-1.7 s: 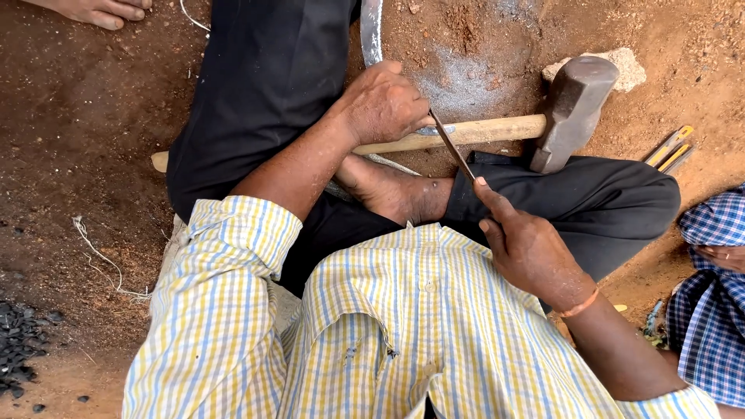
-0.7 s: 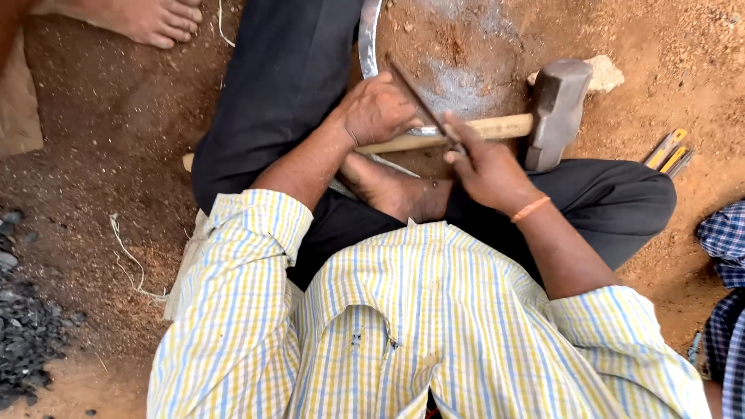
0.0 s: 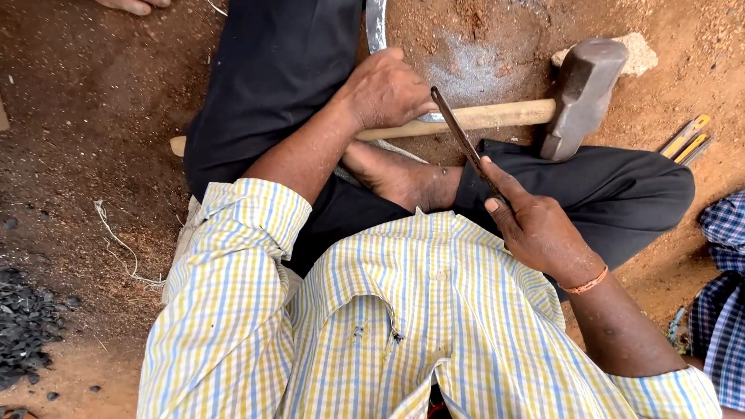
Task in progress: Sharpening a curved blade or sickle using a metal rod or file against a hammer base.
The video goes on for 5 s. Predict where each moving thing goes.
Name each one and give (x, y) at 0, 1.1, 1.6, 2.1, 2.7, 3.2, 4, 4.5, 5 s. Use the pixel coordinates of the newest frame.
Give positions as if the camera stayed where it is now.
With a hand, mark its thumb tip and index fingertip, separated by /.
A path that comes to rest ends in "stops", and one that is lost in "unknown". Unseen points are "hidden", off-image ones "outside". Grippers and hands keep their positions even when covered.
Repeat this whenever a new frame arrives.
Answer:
metal file with wooden handle: (466, 144) (437, 100) (467, 152) (458, 145) (433, 106) (455, 90) (462, 137) (453, 124) (440, 82)
right hand: (489, 206)/(489, 159) (460, 153)/(458, 107) (489, 214)/(487, 166) (479, 190)/(476, 144) (459, 161)/(455, 116) (474, 151)/(475, 103) (476, 191)/(472, 146) (472, 176)/(466, 128) (457, 141)/(453, 95)

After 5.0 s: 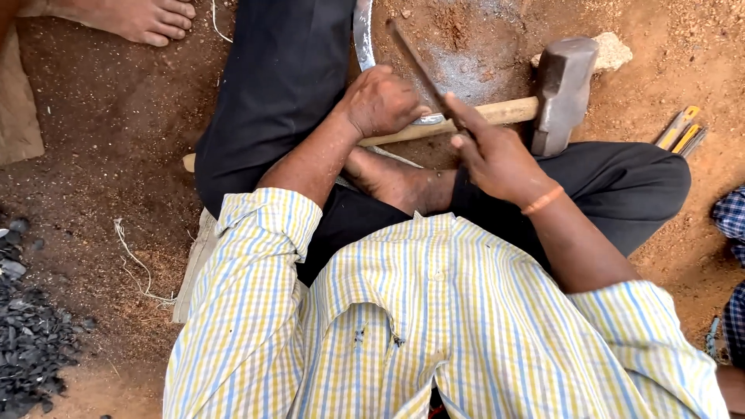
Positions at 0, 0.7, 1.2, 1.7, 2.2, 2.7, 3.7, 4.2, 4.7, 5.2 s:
curved sickle with wooden handle: (364, 51) (381, 43) (368, 46) (367, 47) (367, 51) (379, 51) (369, 51) (366, 57) (369, 59) (363, 57)
metal file with wooden handle: (432, 88) (459, 127) (440, 115) (443, 86) (464, 152) (460, 134) (468, 154) (457, 144) (454, 141) (464, 152)
right hand: (452, 144)/(446, 100) (472, 187)/(469, 142) (470, 170)/(465, 125) (465, 141)/(462, 97) (483, 206)/(481, 160) (480, 190)/(475, 143) (489, 211)/(486, 164) (475, 199)/(470, 153) (475, 196)/(470, 153) (489, 207)/(489, 159)

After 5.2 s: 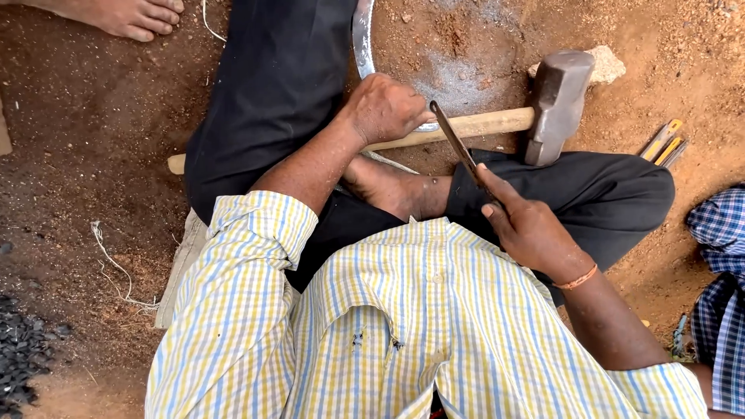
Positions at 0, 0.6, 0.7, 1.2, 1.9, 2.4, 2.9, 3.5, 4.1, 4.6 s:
curved sickle with wooden handle: (363, 58) (366, 60) (370, 65) (368, 61) (370, 63) (374, 66) (369, 61) (368, 54) (368, 44) (362, 36)
metal file with wooden handle: (463, 155) (448, 136) (464, 160) (441, 122) (469, 161) (464, 158) (472, 156) (443, 115) (456, 123) (607, 116)
left hand: (434, 117)/(411, 114) (434, 122)/(413, 117) (434, 120)/(412, 116) (435, 124)/(417, 117) (441, 122)/(415, 115) (444, 123)/(417, 117) (442, 115)/(414, 114) (443, 114)/(414, 111) (440, 111)/(414, 104) (440, 8)/outside
right hand: (488, 208)/(488, 162) (467, 192)/(465, 146) (481, 212)/(479, 166) (467, 180)/(462, 136) (487, 218)/(486, 171) (478, 209)/(475, 162) (495, 202)/(500, 153) (464, 178)/(459, 133) (481, 181)/(477, 139) (584, 151)/(583, 123)

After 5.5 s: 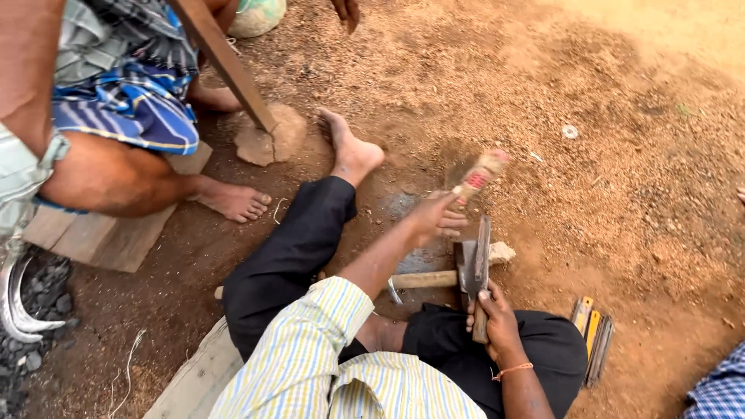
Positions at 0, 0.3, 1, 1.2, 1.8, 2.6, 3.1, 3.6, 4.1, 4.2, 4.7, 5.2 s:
curved sickle with wooden handle: (431, 227) (406, 167) (451, 285) (401, 299) (382, 306) (387, 307) (377, 313) (382, 313) (383, 316) (386, 316) stops
metal file with wooden handle: (482, 274) (485, 279) (530, 291) (510, 301) (451, 300) (477, 296) (459, 287) (467, 283) (444, 304) (446, 324) (465, 299) (460, 300)
left hand: (455, 190)/(456, 197) (387, 226)/(396, 194) (424, 335)/(432, 304) (385, 376)/(381, 326) (370, 383)/(362, 339) (394, 258)/(394, 232) (362, 404)/(354, 363) (363, 402)/(360, 364) (361, 398)/(361, 364) (361, 396)/(362, 364) (361, 392)/(370, 366) (366, 377)/(373, 359)
right hand: (480, 294)/(478, 278) (483, 298)/(482, 281) (526, 302)/(514, 303) (509, 313)/(520, 287) (457, 314)/(458, 284) (477, 312)/(485, 282) (457, 294)/(462, 267) (463, 296)/(468, 271) (457, 316)/(458, 285) (450, 328)/(449, 296) (464, 316)/(460, 286) (463, 312)/(459, 284)

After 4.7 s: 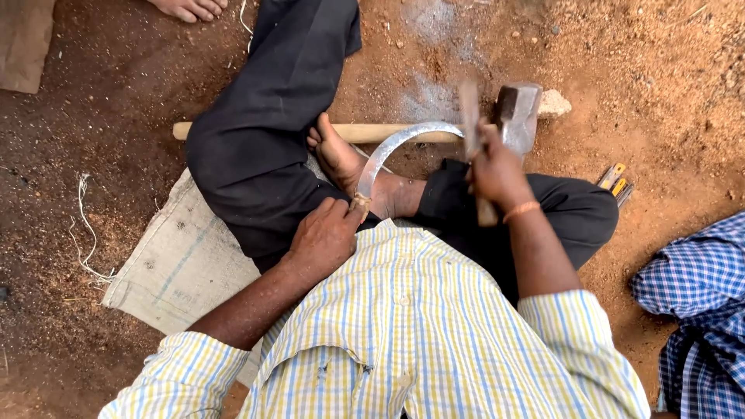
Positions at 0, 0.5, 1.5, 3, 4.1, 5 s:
curved sickle with wooden handle: (378, 156) (382, 153) (387, 152) outside outside (409, 108)
metal file with wooden handle: (475, 142) (468, 142) (426, 159) (438, 157) (464, 118) (506, 205)
left hand: (347, 231)/(358, 206) (354, 217)/(362, 199) (358, 217)/(369, 198) outside outside (401, 70)/(410, 51)
right hand: (469, 161)/(471, 126) (470, 157)/(470, 124) (435, 179)/(422, 149) (437, 169)/(435, 148) (455, 133)/(461, 107) (498, 245)/(518, 198)

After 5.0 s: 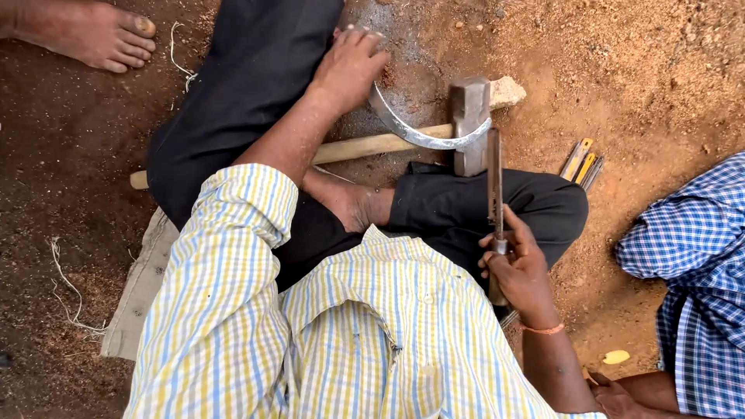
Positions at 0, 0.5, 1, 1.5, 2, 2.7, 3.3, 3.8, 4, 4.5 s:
curved sickle with wooden handle: (387, 114) (401, 118) (396, 119) (399, 123) (396, 114) (399, 123) (398, 124) (404, 128) stops
metal file with wooden handle: (496, 212) (505, 158) (459, 154) (458, 154) (425, 107) (465, 150) (434, 128) (462, 126) (459, 163) (448, 153)
left hand: (372, 80)/(379, 59) (418, 115)/(393, 102) (423, 114)/(403, 109) (429, 124)/(404, 114) (426, 121)/(404, 115) (428, 119)/(402, 117) (427, 127)/(406, 119) (427, 120)/(405, 120) (430, 125)/(404, 118) (428, 127)/(410, 123)
right hand: (491, 253)/(507, 204) (511, 212)/(519, 180) (483, 196)/(480, 161) (480, 198)/(475, 163) (451, 166)/(445, 129) (482, 193)/(482, 155) (453, 178)/(449, 143) (468, 177)/(466, 137) (478, 211)/(476, 170) (461, 195)/(458, 159)

